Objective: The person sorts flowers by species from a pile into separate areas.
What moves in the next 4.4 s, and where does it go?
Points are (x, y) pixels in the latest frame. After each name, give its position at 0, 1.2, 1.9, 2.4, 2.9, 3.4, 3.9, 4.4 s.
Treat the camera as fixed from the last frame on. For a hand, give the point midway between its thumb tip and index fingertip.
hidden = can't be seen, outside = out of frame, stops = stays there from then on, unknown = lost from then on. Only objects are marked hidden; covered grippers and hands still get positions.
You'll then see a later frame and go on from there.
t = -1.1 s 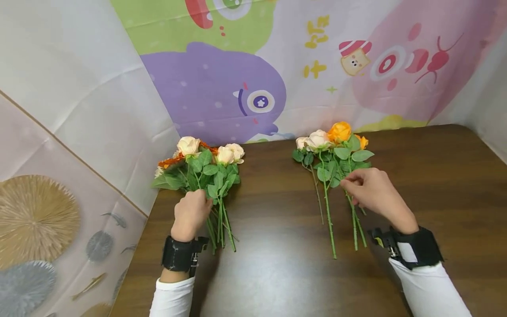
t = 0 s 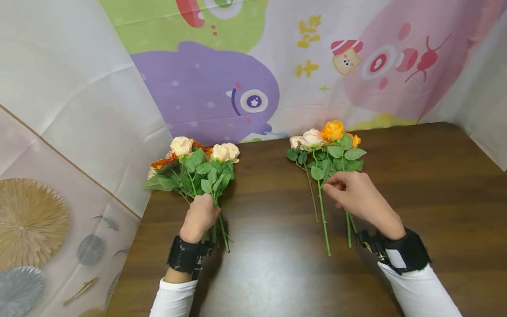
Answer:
peach rose: (216, 181) (272, 166) (297, 165) (320, 168) (319, 170) stops
left hand: (215, 210) (272, 217) (277, 223) (273, 220) (273, 221) (271, 219) (230, 202) (197, 210)
right hand: (318, 187) (273, 211) (291, 201) (315, 193) (315, 193) (316, 193) (311, 191) (303, 194)

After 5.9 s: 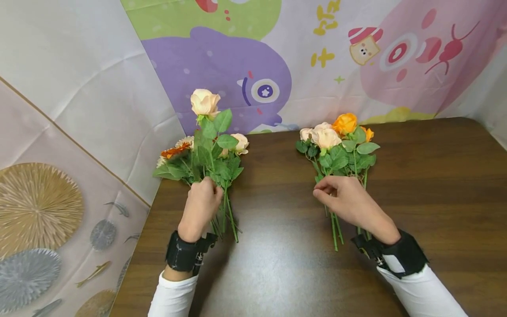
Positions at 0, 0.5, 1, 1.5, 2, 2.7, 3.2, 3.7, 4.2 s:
peach rose with bent stem: (211, 148) (245, 154) (287, 169) (312, 159) (307, 165) (305, 171) (304, 174) (307, 166) (307, 169)
left hand: (215, 190) (250, 196) (283, 217) (285, 215) (287, 218) (289, 222) (247, 211) (225, 212) (226, 216)
right hand: (309, 192) (294, 203) (283, 212) (306, 194) (306, 186) (308, 196) (308, 199) (307, 193) (306, 193)

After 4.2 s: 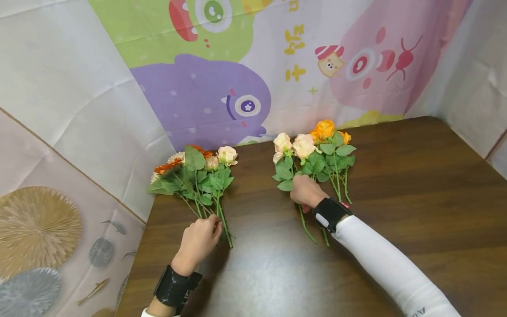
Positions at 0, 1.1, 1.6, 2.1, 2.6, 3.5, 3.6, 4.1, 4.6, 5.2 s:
pale peach rose: (220, 183) (220, 183) (221, 184) (229, 173) (266, 167) (305, 169) stops
left hand: (219, 221) (216, 220) (213, 218) (227, 216) (261, 225) (257, 231) (256, 231) (253, 232) (214, 212) (199, 211)
right hand: (293, 194) (273, 228) (267, 229) (259, 217) (261, 203) (299, 194) (299, 195) (300, 197) (303, 194) (288, 204)

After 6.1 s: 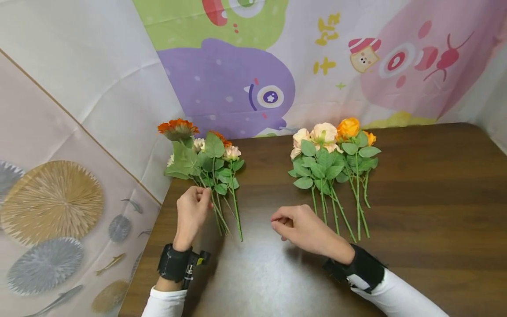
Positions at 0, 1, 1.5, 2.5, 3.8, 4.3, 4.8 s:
orange gerbera: (192, 167) (327, 169) (439, 160) (415, 169) (410, 169) stops
large peach rose: hidden (210, 177) (210, 177) (210, 177) (208, 179) (199, 176) (196, 165)
left hand: (210, 190) (271, 225) (266, 229) (242, 222) (212, 210) (208, 207) (209, 203)
right hand: (268, 222) (333, 213) (428, 194) (412, 204) (416, 191) (395, 185) (374, 190)

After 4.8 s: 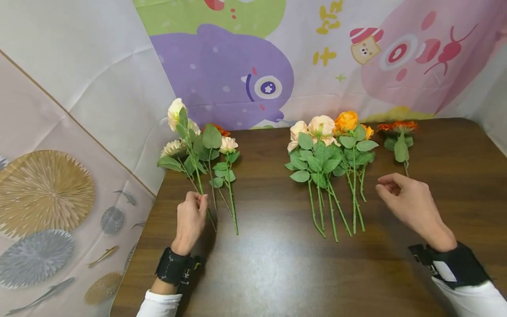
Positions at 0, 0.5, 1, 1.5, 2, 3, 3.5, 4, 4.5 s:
large peach rose: (192, 157) (223, 150) (283, 159) (307, 158) (310, 160) stops
cream gerbera: (184, 171) (184, 171) (184, 171) (184, 171) (184, 171) (184, 171) (184, 171) (185, 171) (183, 152)
left hand: (205, 196) (236, 198) (284, 224) (290, 225) (276, 228) (261, 223) (201, 197) (196, 202) (200, 189)
right hand: (370, 184) (318, 206) (286, 212) (300, 197) (306, 187) (305, 194) (299, 213) (297, 219) (290, 221)

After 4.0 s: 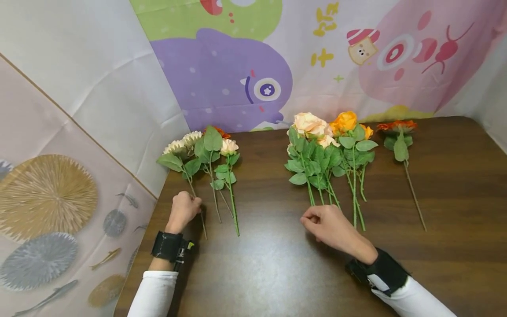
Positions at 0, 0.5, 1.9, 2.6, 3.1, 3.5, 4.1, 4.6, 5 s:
cream gerbera: (186, 173) (184, 155) (295, 178) (471, 159) (456, 170) stops
left hand: (197, 204) (201, 191) (280, 227) (274, 233) (267, 235) (260, 229) (227, 225) (226, 225) (220, 212)
right hand: (297, 219) (290, 221) (300, 220) (455, 188) (445, 197) (445, 198) (451, 190) (398, 184) (348, 212)

